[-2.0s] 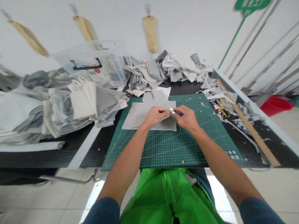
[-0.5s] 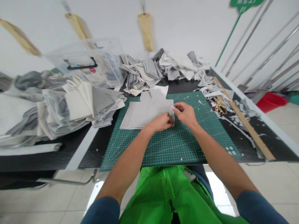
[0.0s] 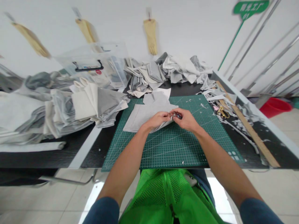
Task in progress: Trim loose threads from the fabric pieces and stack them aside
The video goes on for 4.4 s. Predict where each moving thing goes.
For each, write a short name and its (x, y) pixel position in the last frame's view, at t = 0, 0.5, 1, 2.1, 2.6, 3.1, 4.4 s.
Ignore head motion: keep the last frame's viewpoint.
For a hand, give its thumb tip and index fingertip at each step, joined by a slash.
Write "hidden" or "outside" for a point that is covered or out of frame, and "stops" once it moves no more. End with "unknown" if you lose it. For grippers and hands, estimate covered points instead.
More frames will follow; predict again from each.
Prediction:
small dark thread snips: (178, 116) (181, 114) (182, 112) (168, 111) (157, 118) hidden hidden
large light grey fabric piece: (149, 116) (151, 118) (149, 118) (149, 127) (138, 126) (133, 123) (106, 108)
left hand: (171, 119)/(170, 121) (172, 132)/(174, 127) (172, 124)/(172, 124) (159, 113)/(159, 113) (139, 121)/(134, 118) (130, 122)/(130, 120) (124, 109)/(125, 106)
right hand: (172, 118)/(170, 114) (175, 115)/(174, 115) (176, 113)/(176, 114) (160, 114)/(159, 113) (152, 121)/(156, 128) (148, 118)/(150, 115) (160, 109)/(157, 108)

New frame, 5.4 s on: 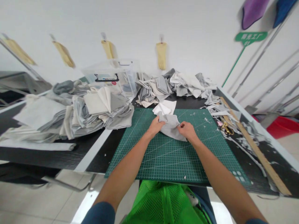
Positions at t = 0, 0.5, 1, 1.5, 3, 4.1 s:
small dark thread snips: (182, 126) (190, 118) (189, 120) (187, 123) (183, 126) (183, 125)
small grey fabric piece: (171, 127) (171, 127) (172, 132) (166, 128) (172, 135) (171, 135)
left hand: (164, 122)/(164, 119) (164, 121)/(160, 110) (164, 127)/(167, 124) (178, 136)/(177, 122) (175, 128)/(173, 126) (173, 126)/(173, 125)
right hand: (178, 127)/(180, 129) (184, 118)/(186, 116) unknown

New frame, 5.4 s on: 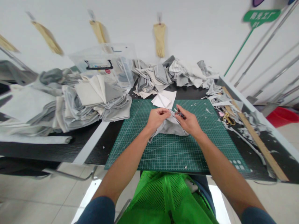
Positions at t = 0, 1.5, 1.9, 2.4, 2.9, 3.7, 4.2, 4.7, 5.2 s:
right hand: (176, 117)/(176, 106) (175, 116)/(173, 110) (175, 116)/(172, 111) (175, 116)/(171, 112) (179, 113)/(178, 109) (178, 113)/(177, 114) (175, 116)/(177, 115) stops

